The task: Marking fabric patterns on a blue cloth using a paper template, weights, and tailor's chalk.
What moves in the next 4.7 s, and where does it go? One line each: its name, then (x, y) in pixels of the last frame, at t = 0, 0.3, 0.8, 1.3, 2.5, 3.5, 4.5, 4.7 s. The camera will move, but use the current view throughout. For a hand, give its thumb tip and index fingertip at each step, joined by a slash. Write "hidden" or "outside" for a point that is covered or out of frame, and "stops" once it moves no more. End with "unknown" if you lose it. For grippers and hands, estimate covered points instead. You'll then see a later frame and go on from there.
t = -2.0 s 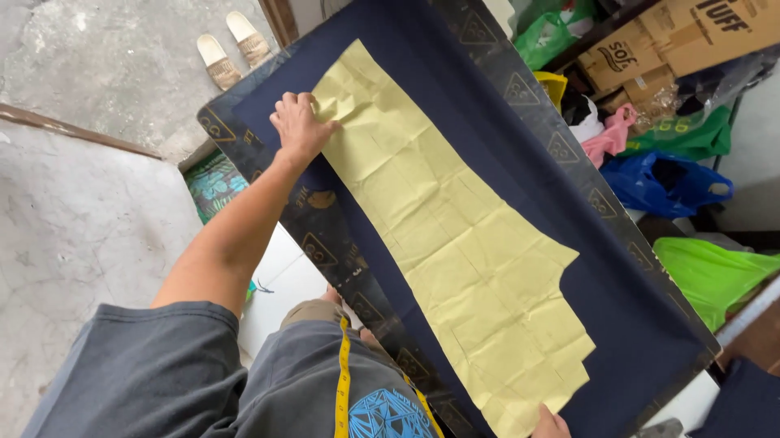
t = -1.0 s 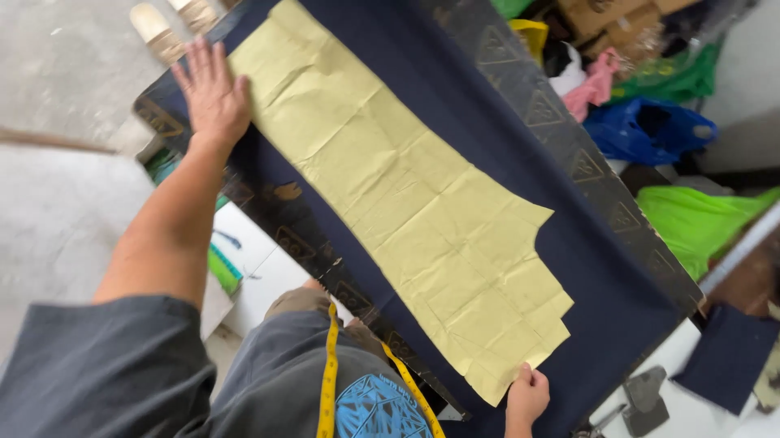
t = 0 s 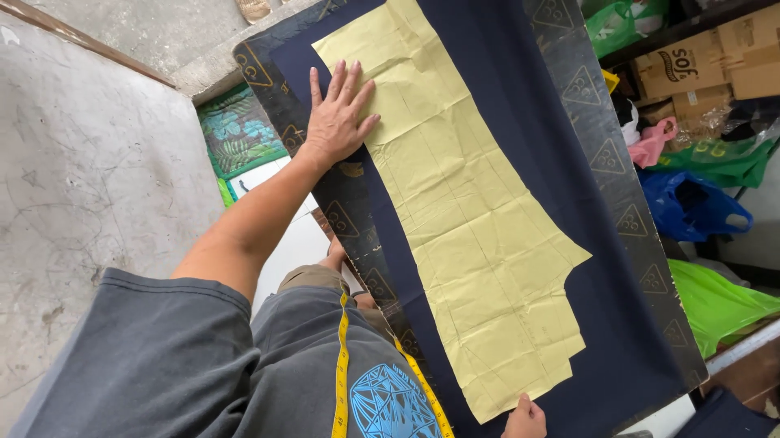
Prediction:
yellow paper trouser template: (463, 213) (459, 213) (460, 213) (444, 169) stops
left hand: (379, 115)/(372, 77) (369, 118)/(361, 80) (369, 116)/(360, 77) (364, 116)/(358, 80) (302, 10)/(308, 5) (308, 19)/(312, 10) (344, 79)/(336, 53) (342, 78)/(338, 60)
right hand: (528, 396)/(522, 403) (529, 393)/(523, 400) (529, 396)/(523, 400) (484, 285)/(501, 274) (343, 38)/(367, 6) (341, 35)/(366, 3) (411, 189)/(447, 171) (432, 223)/(467, 212)

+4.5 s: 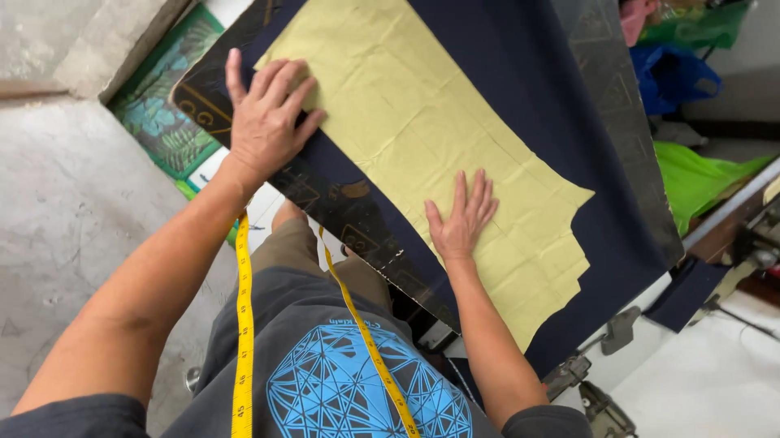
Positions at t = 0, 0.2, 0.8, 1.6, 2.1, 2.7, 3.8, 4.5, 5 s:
yellow paper trouser template: (433, 152) (433, 152) (433, 152) (433, 152) (433, 152) (433, 152) (430, 192) (435, 187) (435, 187)
irregular tapered grey weight: (619, 326) (619, 326) (619, 326) (636, 313) (364, 90) hidden (380, 103) stops
rectangular dark weight: (611, 339) (611, 339) (611, 339) (611, 339) (611, 339) (611, 339) (611, 339) (613, 340) (634, 321)
right hand: (427, 200)/(460, 171) (453, 224)/(485, 203) (488, 245)/(522, 228) (629, 308)/(631, 316) (366, 119)/(390, 80) (518, 330)/(537, 330) (518, 349)/(515, 356) (599, 341)/(609, 347) (632, 328)/(644, 336)

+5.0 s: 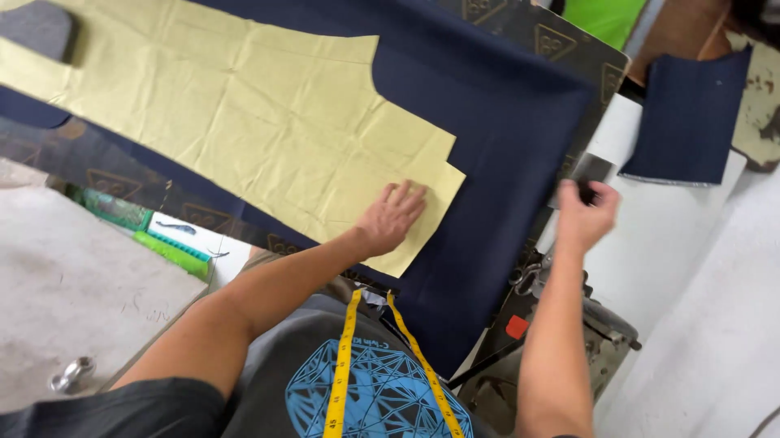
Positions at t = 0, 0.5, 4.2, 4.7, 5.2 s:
rectangular dark weight: (591, 176) (338, 161) stops
long black ruler: (492, 354) (492, 354) (492, 354) (522, 347) (504, 337)
left hand: (403, 231)/(423, 205) (379, 264)/(373, 263) unknown
right hand: (571, 181)/(595, 184) (327, 189)/(327, 158) (421, 327)/(435, 327) (489, 358)/(502, 357) (498, 357)/(498, 359)

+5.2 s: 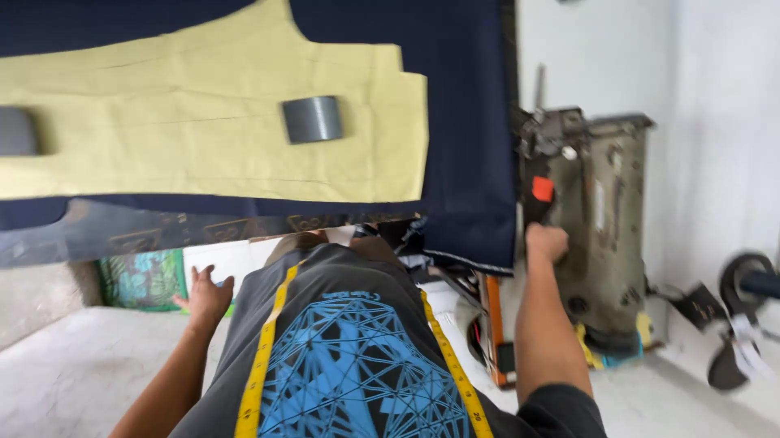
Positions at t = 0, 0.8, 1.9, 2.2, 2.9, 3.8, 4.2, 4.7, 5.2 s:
long black ruler: (536, 207) (481, 178) (380, 158) (381, 144) (394, 138) (411, 160) (391, 121) (407, 124) (409, 124)
red-orange tailor's chalk: (542, 189) (542, 189) (542, 189) (542, 189) (538, 187) (453, 167) (452, 156) (435, 130) (426, 149)
left hand: (233, 276)/(212, 266) (244, 195)/(253, 185) (389, 160)/(395, 110) (374, 172)/(384, 144) (405, 159)/(409, 117) (425, 183)/(425, 139) (410, 144)/(403, 97) (414, 152)/(418, 96) (417, 151)/(419, 94)
right hand: (541, 229)/(543, 232) (466, 223)/(472, 218) (391, 178)/(391, 180) (387, 161)/(387, 153) (520, 189)/(536, 173) (459, 159)/(457, 149) (454, 146)/(450, 146) (440, 119)/(438, 120) (430, 132)/(429, 135)

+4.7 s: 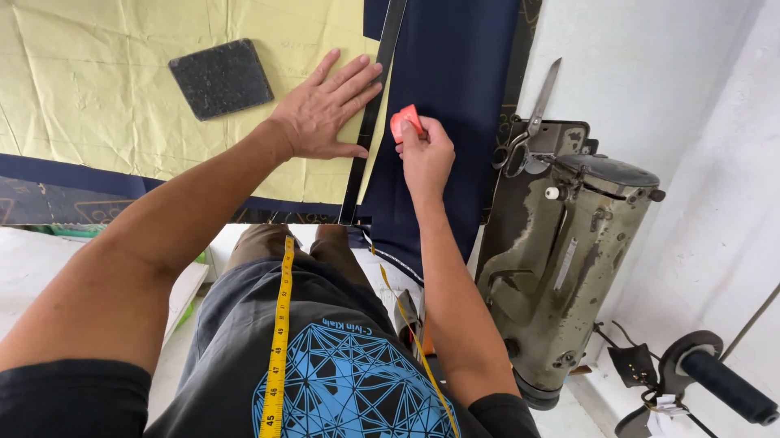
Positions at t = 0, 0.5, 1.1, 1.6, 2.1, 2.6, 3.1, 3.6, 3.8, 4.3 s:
long black ruler: (373, 107) (376, 107) (371, 113) (371, 113) (371, 113) (371, 113) (371, 113) (371, 113) (371, 113) (365, 136)
red-orange tailor's chalk: (406, 123) (390, 144) (424, 8) (394, 121) (373, 195) (407, 134) (388, 134) (378, 130) (411, 185) (367, 230)
left hand: (367, 157)/(384, 84) (371, 158)/(387, 80) (369, 157)/(384, 80) (365, 165)/(384, 83) (367, 166)/(385, 82) (369, 153)/(395, 117) (357, 140)/(369, 113) (359, 141)/(368, 114) (360, 148)/(377, 102) (318, 207)/(312, 163)
right hand: (406, 125)/(404, 123) (390, 140)/(388, 142) (426, 3)/(423, 14) (394, 116)/(389, 126) (373, 194)/(379, 206) (404, 141)/(402, 136) (386, 135)/(379, 131) (404, 147)/(391, 145) (414, 196)/(415, 192) (356, 234)/(359, 231)

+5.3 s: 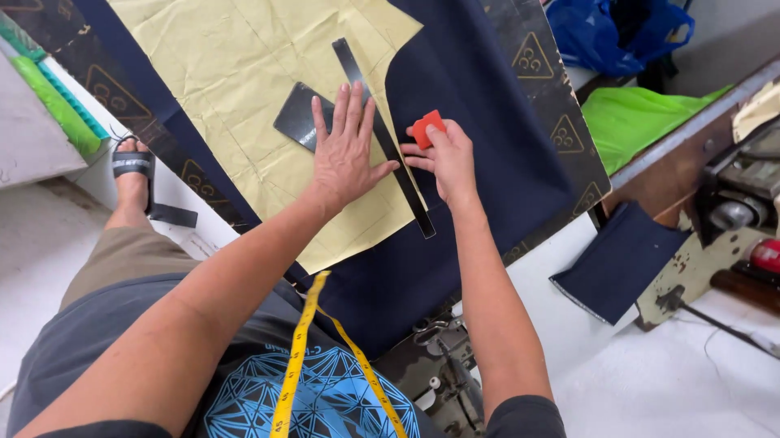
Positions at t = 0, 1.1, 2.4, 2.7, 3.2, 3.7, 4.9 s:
long black ruler: (384, 137) (385, 136) (385, 136) (385, 136) (385, 136) (361, 73) (375, 56)
red-orange tailor's chalk: (428, 129) (431, 186) (443, 142) (424, 148) (399, 93) (399, 87) (398, 68)
left hand: (399, 164)/(371, 98) (408, 178)/(369, 97) (409, 176)/(369, 98) (408, 174)/(368, 95) (399, 158)/(364, 74) (375, 105)/(345, 20) (372, 86)/(380, 3)
right hand: (428, 127)/(420, 128) (428, 183)/(440, 197) (447, 145)/(438, 151) (419, 157)/(422, 169) (395, 98)/(398, 112) (394, 96)/(395, 107) (390, 75)/(385, 85)

